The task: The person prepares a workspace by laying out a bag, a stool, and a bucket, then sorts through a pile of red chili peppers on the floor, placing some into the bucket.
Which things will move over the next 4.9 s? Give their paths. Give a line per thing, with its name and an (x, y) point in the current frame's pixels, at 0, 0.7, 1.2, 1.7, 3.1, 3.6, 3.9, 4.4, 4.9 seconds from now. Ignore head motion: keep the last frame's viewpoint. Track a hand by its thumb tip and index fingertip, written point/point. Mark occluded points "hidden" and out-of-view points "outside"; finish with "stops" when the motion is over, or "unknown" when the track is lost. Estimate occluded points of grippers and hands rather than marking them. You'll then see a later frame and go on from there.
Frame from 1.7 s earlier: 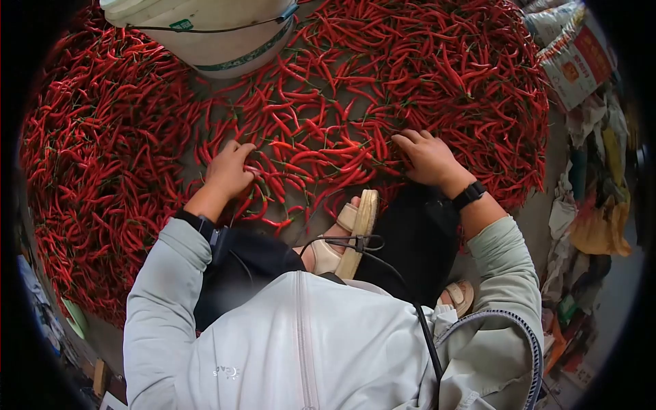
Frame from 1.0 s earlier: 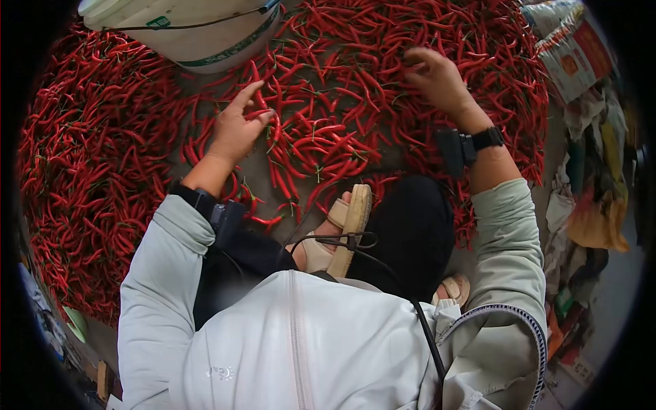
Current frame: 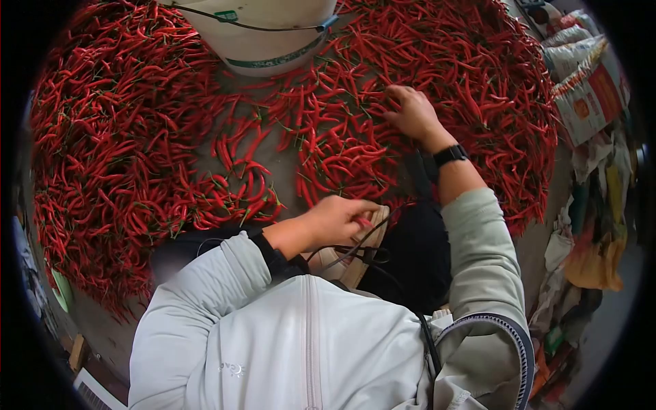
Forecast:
loose bunch of red chili peppers: (340, 152) (332, 149) (316, 156) (247, 183) (194, 169) (174, 190) (198, 182) (206, 178) (251, 166)
left hand: (365, 225)/(377, 210) (294, 190)/(299, 190) (272, 187)/(280, 188) (247, 159)/(266, 144) (223, 165)/(225, 143) (166, 235)/(167, 199) (182, 210)/(188, 188) (218, 159)/(214, 119) (182, 179)/(173, 150)
right hand: (387, 113)/(389, 88) (377, 89)/(376, 87) (380, 112)/(384, 110) (295, 172)/(290, 151) (270, 162)/(263, 140) (218, 218)/(195, 215) (297, 187)/(283, 179) (338, 169)/(326, 157) (266, 210)/(249, 198)

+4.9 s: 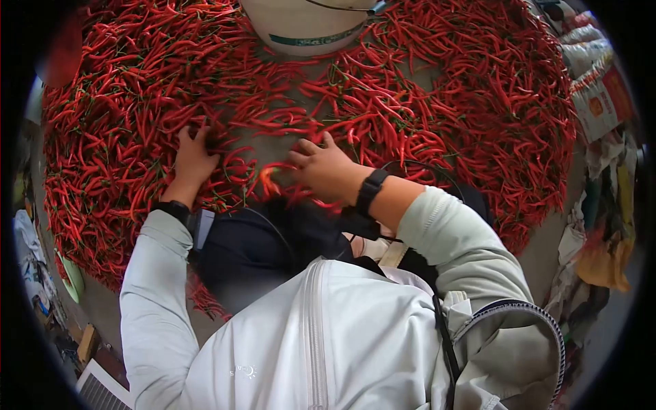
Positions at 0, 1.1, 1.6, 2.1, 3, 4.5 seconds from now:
loose bunch of red chili peppers: (308, 138) (334, 153) stops
left hand: (217, 156)/(208, 126) (285, 166)/(283, 141) (315, 158)/(319, 149) (308, 162)/(305, 158) (395, 154)/(391, 150) (326, 180)/(334, 165)
right hand: (309, 187)/(292, 176) (392, 114)/(389, 106) (426, 128)/(421, 128) (460, 135)/(454, 133) (415, 154)/(404, 154) (402, 159)/(400, 156)

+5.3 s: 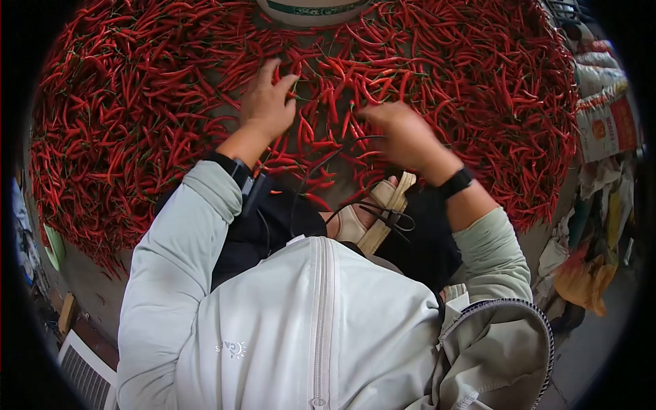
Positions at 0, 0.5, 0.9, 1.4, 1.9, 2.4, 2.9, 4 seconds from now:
loose bunch of red chili peppers: (333, 108) (348, 128) (351, 113) (330, 64) (385, 107) (368, 113) (333, 114) (321, 127)
left hand: (289, 101)/(292, 79) (312, 172)/(321, 156) (320, 157)/(329, 132) (312, 109)/(321, 83) (328, 163)/(335, 147) (265, 106)/(265, 82) (249, 100)/(239, 68) (265, 179)/(280, 170)
right hand: (379, 136)/(362, 112) (439, 225)/(438, 229) (400, 141)/(388, 132) (345, 100)/(334, 84) (444, 136)/(436, 107) (459, 109)/(457, 104) (424, 82)/(420, 87) (372, 136)/(353, 122)

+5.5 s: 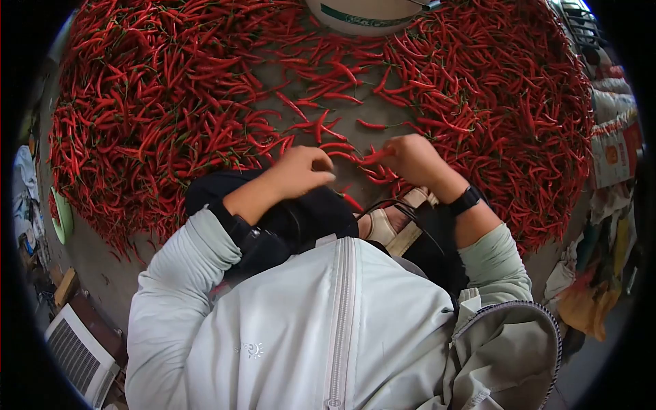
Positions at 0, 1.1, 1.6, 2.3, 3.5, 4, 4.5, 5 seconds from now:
curved orange-red chili pepper: hidden (394, 132) hidden hidden hidden hidden (478, 92) hidden
loose bunch of red chili peppers: (333, 128) (333, 128) (309, 124) (378, 129) (353, 104) (378, 122) (395, 111) (395, 111)
left hand: (330, 177)/(330, 169) (357, 141)/(351, 114) (255, 141)/(261, 120) (369, 149)/(376, 133) (281, 50)/(288, 28) (349, 117)/(352, 111) (360, 138)/(363, 130) (347, 137)/(356, 127)
right hand: (382, 164)/(383, 158) (373, 133)/(364, 126) (376, 119)/(377, 123) (434, 117)/(430, 108) (366, 93)/(354, 83) (419, 138)/(406, 128) (453, 105)/(442, 96) unknown

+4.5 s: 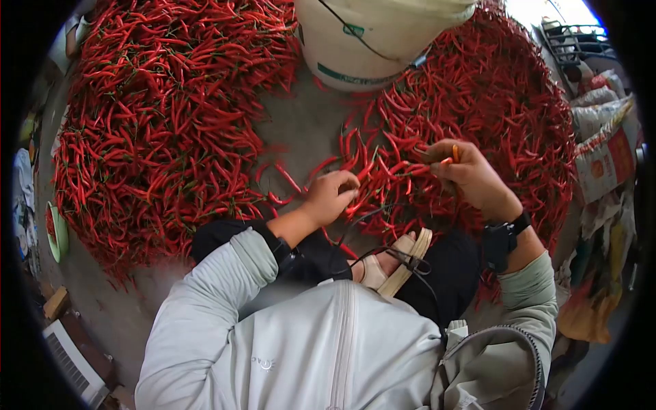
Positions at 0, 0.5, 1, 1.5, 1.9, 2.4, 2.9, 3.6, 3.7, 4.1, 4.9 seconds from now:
loose bunch of red chili peppers: (384, 174) (384, 174) (376, 158) (393, 176) (374, 181) (373, 185) (359, 174) (321, 164) (321, 165) (327, 167) (337, 164)
left hand: (353, 194)/(355, 186) (341, 192)/(349, 183) (336, 177)/(338, 163) (371, 238)/(381, 216) (398, 265)/(412, 257) (358, 232)/(366, 223) (313, 189)/(318, 185) (287, 188)/(291, 182) (289, 189)/(291, 184) (313, 200)/(313, 190) (336, 202)/(340, 189)
right hand: (434, 165)/(424, 156) outside (389, 133)/(398, 108) (448, 214)/(440, 207) (419, 231)/(406, 216) (452, 281)/(451, 275) (411, 188)/(402, 174) (332, 175)/(329, 163) (336, 179)/(333, 171) (352, 190)/(349, 183) (359, 190)/(355, 184)

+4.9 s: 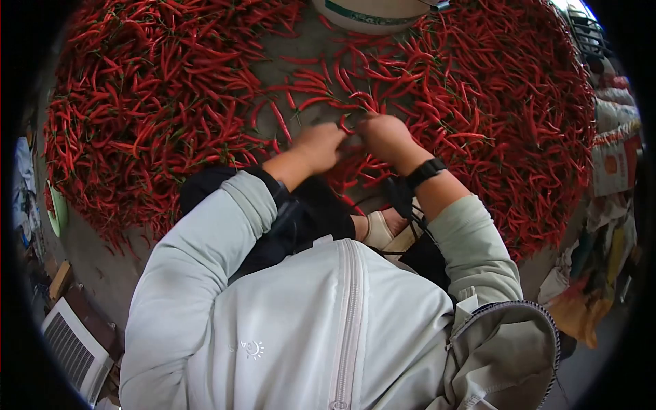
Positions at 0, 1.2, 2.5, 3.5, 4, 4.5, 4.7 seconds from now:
bunch of chili stems and scraps: hidden (376, 154) hidden (422, 128) hidden hidden hidden
loose bunch of red chili peppers: (343, 108) (348, 104) (376, 114) (415, 117) stops
left hand: (340, 149)/(346, 135) (290, 126)/(294, 116) (309, 116)/(310, 110) (400, 139)/(401, 131) (379, 96)/(384, 79) (332, 107)/(334, 85) (229, 117)/(222, 88)
right hand: (367, 137)/(363, 131) (375, 152)/(367, 144) (449, 134)/(439, 116) (409, 125)/(405, 122) unknown

